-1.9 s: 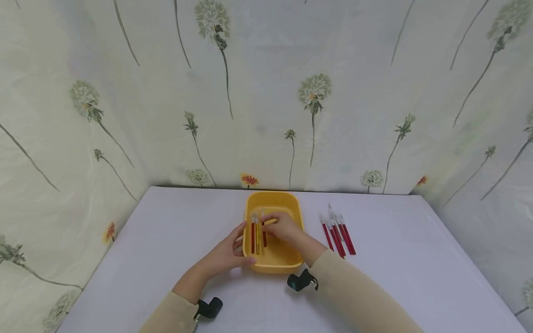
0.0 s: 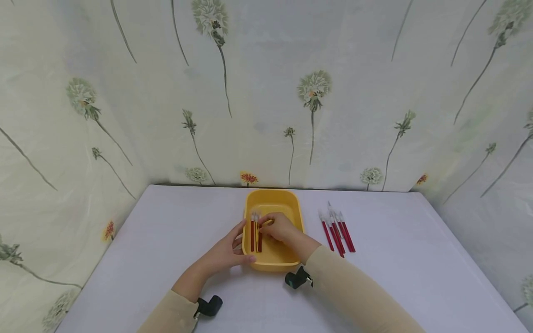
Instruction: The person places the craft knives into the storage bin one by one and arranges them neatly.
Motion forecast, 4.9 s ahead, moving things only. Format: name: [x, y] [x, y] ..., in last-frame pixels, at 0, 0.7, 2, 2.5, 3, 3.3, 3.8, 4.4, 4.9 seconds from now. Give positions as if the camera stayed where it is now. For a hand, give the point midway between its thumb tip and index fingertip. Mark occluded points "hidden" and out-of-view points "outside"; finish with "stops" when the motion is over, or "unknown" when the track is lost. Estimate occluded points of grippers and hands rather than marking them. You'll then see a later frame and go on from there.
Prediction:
right hand: [269, 225] [270, 223] [299, 215] [320, 218] [334, 221] [341, 225] [349, 226] stops

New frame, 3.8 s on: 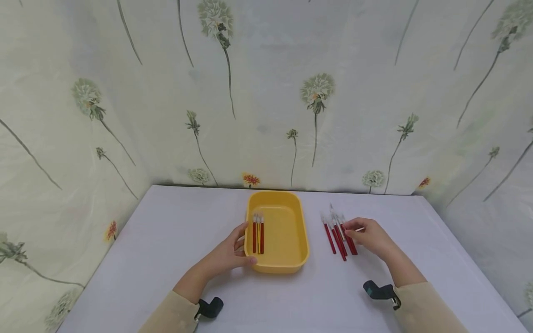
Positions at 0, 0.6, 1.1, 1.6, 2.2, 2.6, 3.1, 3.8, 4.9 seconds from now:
red craft knife with clear cap: [350, 235] [350, 235] [350, 235] [350, 235] [352, 235] [353, 236] [350, 234] [332, 227] [289, 223]
right hand: [351, 228] [354, 229] [354, 229] [354, 229] [355, 228] [357, 229] [353, 227] [335, 217] [296, 216]

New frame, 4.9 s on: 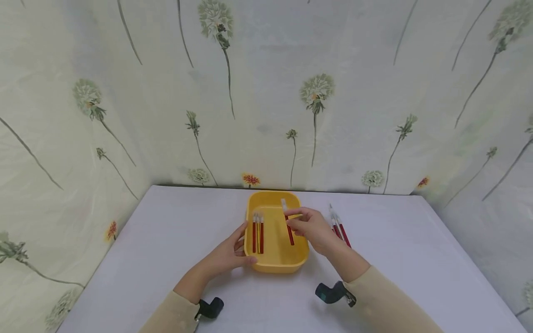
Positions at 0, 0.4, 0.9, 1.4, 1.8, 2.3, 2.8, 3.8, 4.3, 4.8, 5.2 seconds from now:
red craft knife with clear cap: [288, 223] [278, 223] [269, 226] [268, 230] [268, 231] stops
right hand: [295, 216] [286, 216] [278, 219] [276, 223] [276, 224] [275, 224] [275, 225] [275, 226] [276, 223] [279, 217] [288, 215]

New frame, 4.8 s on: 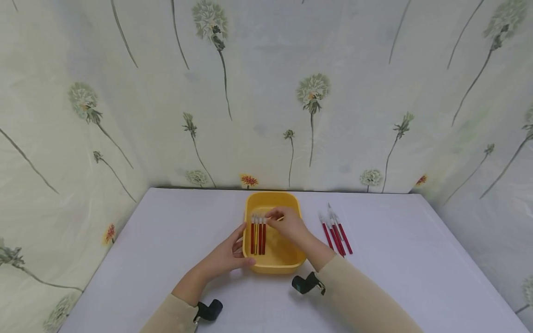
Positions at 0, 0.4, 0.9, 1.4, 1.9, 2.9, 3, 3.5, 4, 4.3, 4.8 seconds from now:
right hand: [277, 218] [286, 216] [303, 215] [319, 215] [334, 220] [347, 225] stops

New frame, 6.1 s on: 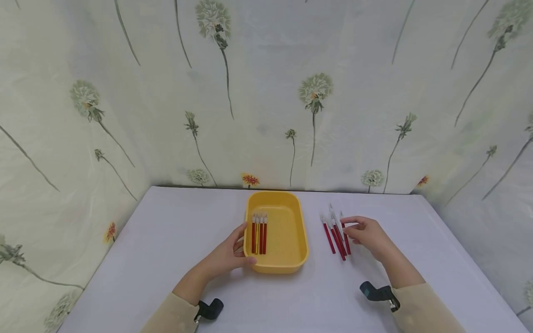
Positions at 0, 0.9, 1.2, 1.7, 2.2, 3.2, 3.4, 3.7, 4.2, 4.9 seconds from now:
red craft knife with clear cap: [345, 233] [319, 225] [305, 224] [287, 220] [274, 224] [270, 231] stops
right hand: [349, 223] [324, 214] [311, 213] [295, 212] [282, 216] [278, 220] stops

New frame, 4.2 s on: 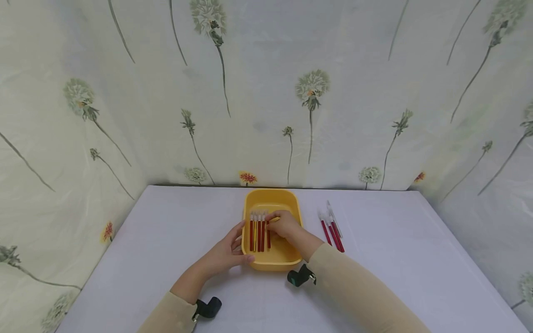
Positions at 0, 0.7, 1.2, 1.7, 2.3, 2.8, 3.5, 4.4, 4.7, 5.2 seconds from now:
right hand: [276, 221] [277, 222] [277, 217] [291, 215] [313, 210] [329, 211] [341, 216] [341, 219] stops

